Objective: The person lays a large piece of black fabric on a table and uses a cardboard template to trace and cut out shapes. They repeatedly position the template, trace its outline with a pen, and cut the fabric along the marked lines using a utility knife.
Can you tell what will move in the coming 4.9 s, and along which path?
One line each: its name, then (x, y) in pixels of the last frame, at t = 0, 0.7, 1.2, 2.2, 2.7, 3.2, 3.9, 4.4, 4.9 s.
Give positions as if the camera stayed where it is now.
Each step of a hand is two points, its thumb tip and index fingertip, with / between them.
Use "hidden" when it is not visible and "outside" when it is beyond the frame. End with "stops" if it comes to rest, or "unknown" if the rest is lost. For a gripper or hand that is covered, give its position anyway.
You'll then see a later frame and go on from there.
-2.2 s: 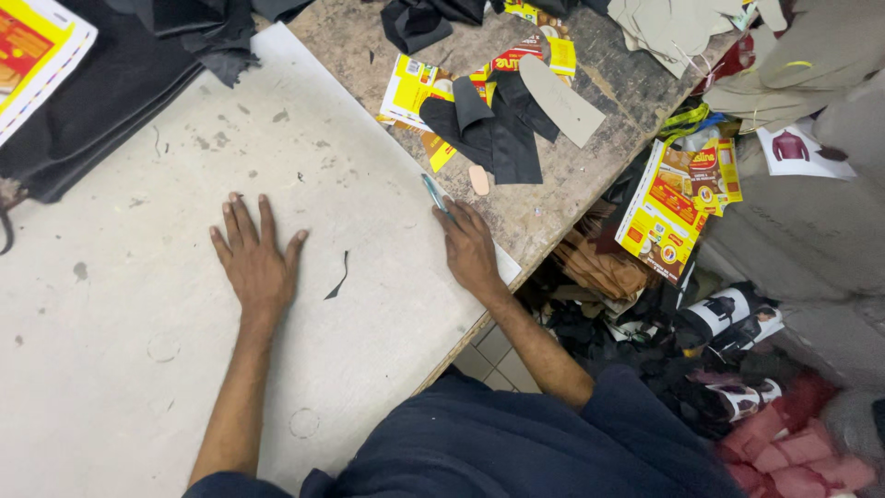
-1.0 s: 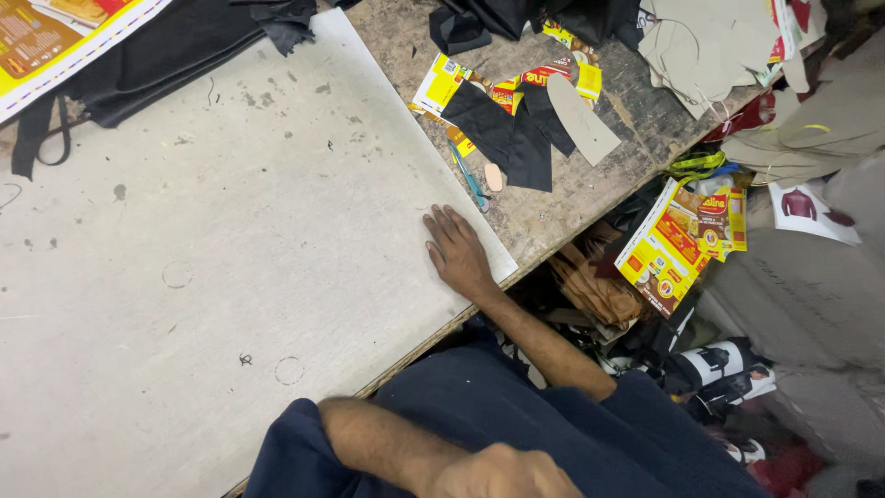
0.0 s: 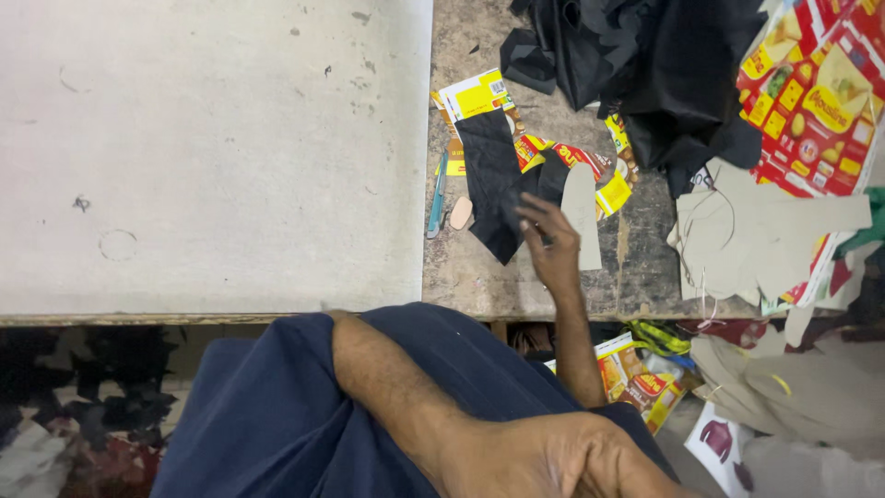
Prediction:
large black leather hide: (691, 76) (705, 39) (582, 45) outside (142, 111) outside outside (76, 110) (69, 130)
left hand: outside (625, 431)/(669, 406) outside/(672, 468) (175, 226)/(143, 161) (326, 28)/outside outside outside outside outside
right hand: (527, 224)/(521, 208) (742, 95)/(742, 66) unknown

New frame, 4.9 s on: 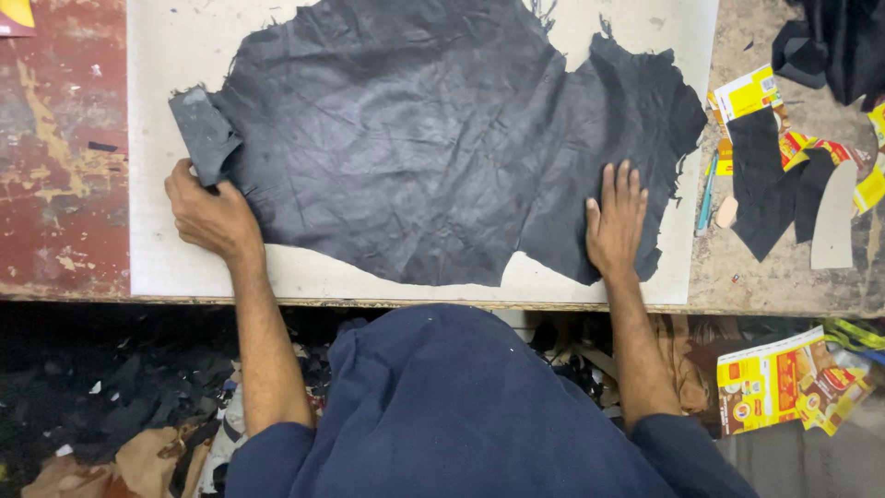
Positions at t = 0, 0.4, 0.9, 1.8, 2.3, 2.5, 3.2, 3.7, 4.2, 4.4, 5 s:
large black leather hide: (436, 145) (419, 157) (435, 151) (450, 143) stops
left hand: (212, 181)/(197, 173) (171, 167)/(157, 181) (159, 169)/(141, 174) (486, 203)/(496, 144) (443, 102)/(427, 67) (502, 115)/(496, 70) (425, 39)/outside (418, 36)/outside outside outside unknown
right hand: (596, 198)/(623, 165) (460, 152)/(506, 104) (333, 257)/(316, 197) (623, 231)/(658, 200) (612, 230)/(616, 199) (528, 199)/(527, 158) (522, 153)/(542, 98) (602, 213)/(632, 172) (602, 204)/(632, 163) stops

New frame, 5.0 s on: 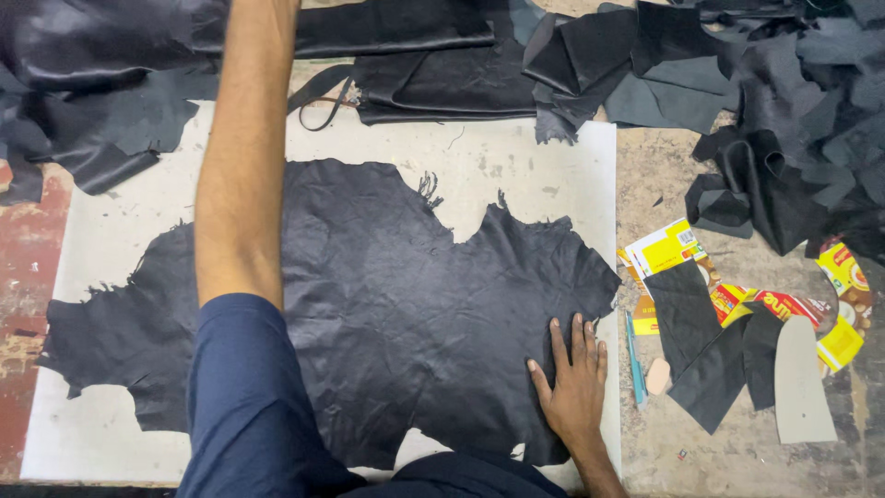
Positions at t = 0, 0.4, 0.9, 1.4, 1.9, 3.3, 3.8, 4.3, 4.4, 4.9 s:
large yellow printed cardboard template: (411, 152) (428, 211) (448, 281) (441, 281) (455, 277) (457, 280) (450, 278) (433, 307) (432, 307) (447, 294)
smaller black leather piece: (387, 25) (387, 25) (361, 25) (341, 24) (288, 62) (574, 118) (602, 183) stops
right hand: (531, 362)/(556, 321) (532, 360)/(557, 320) (587, 208)/(593, 183) (454, 23)/(488, 11) (424, 113)/(423, 115) (657, 150)/(700, 130) (558, 326)/(558, 316) (539, 431)/(538, 405) (537, 428)/(537, 403) (545, 417)/(545, 393)

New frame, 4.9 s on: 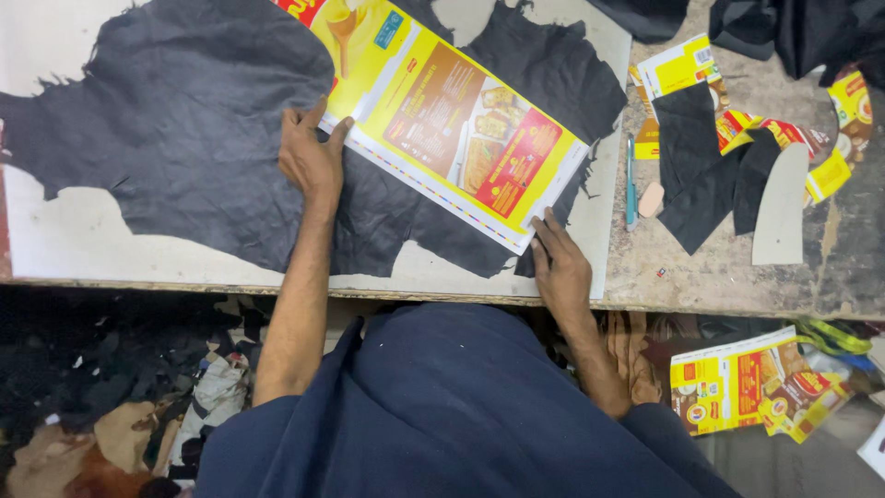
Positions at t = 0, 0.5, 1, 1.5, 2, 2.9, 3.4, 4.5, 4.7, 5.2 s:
large yellow printed cardboard template: (442, 113) (455, 113) (453, 106) (460, 108) (466, 107) (466, 104) (468, 110) (371, 146) (348, 136) (474, 111)
left hand: (352, 127)/(323, 101) (364, 157)/(320, 109) (125, 141)/(56, 118) (55, 165)/(24, 134) (22, 249)/(69, 181) (206, 178)/(198, 174) (330, 183)/(288, 122) (283, 167)/(286, 160) (261, 168)/(267, 155) (301, 187)/(272, 148)
right hand: (535, 242)/(537, 220) (532, 232)/(538, 188) (538, 231)/(537, 177) (539, 230)/(541, 178) (544, 231)/(545, 180) (549, 230)/(535, 186) (546, 238)/(532, 201) (517, 206)/(532, 182) (493, 187)/(511, 162) (594, 124)/(617, 80)

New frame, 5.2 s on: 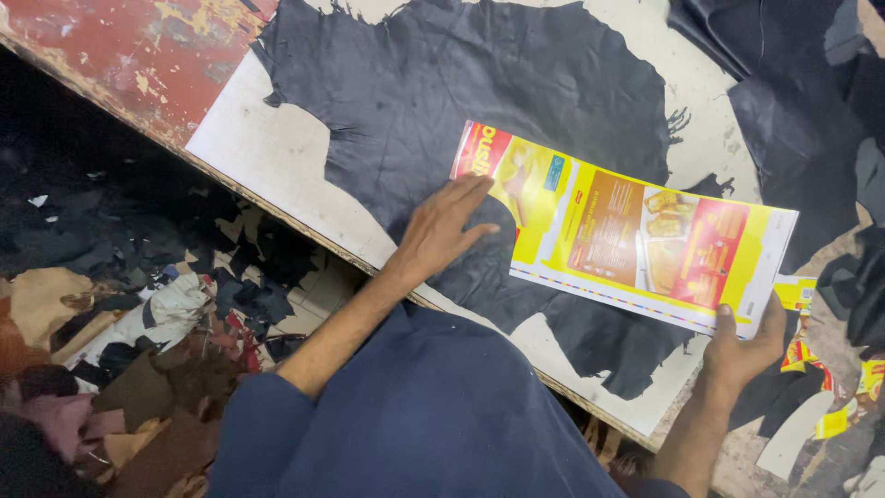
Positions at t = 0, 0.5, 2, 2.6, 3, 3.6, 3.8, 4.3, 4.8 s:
large black leather hide: (463, 125) (463, 125) (490, 108) (490, 133) (493, 141) (502, 138) stops
large yellow printed cardboard template: (622, 232) (620, 229) (559, 310) (549, 286) (546, 248) (532, 226) (529, 224) (540, 234) (538, 255)
left hand: (493, 230)/(489, 183) (351, 75)/(341, 22) (268, 73)/(244, 36) (266, 68)/(243, 35) (257, 46)/(233, 16) (550, 345)/(558, 337) (544, 345)/(548, 333) (510, 299)/(516, 283) (437, 257)/(423, 221)
right hand: (722, 308)/(762, 291) (718, 299)/(753, 283) (663, 317)/(682, 309) (661, 309)/(677, 305) (658, 290)/(674, 284) (648, 278)/(666, 272) (647, 278)/(666, 271) (643, 279)/(660, 271) (647, 315)/(674, 295)

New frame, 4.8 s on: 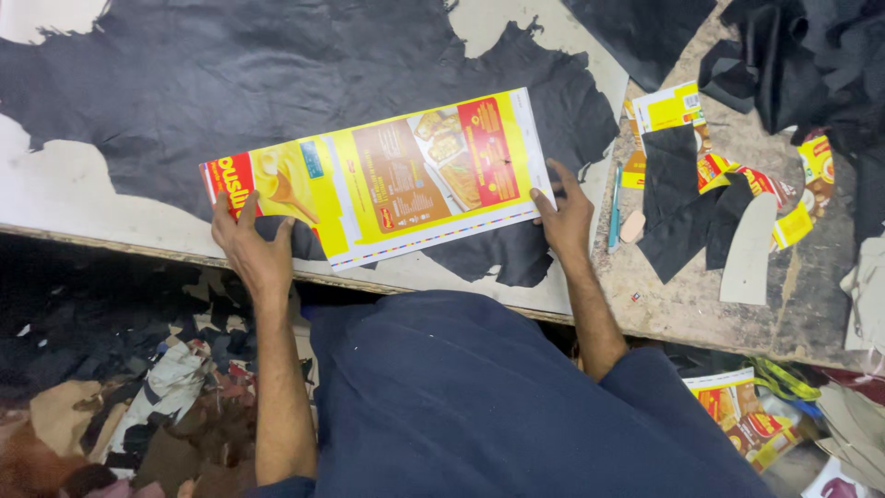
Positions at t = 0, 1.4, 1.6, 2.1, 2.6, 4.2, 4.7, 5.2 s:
large yellow printed cardboard template: (387, 180) (285, 66) (309, 66) (274, 60) (243, 69) (271, 55) outside (434, 28)
left hand: (292, 224)/(255, 196) (300, 112)/(292, 93) (350, 124)/(352, 107) (185, 181)/(169, 166) (184, 185)/(174, 177) unknown
right hand: (535, 193)/(551, 160) (500, 93)/(492, 66) (461, 60)/(478, 20) (428, 22)/outside (376, 73)/(339, 37) (433, 6)/(438, 1) (534, 87)/(534, 85) (375, 174)/(369, 178)

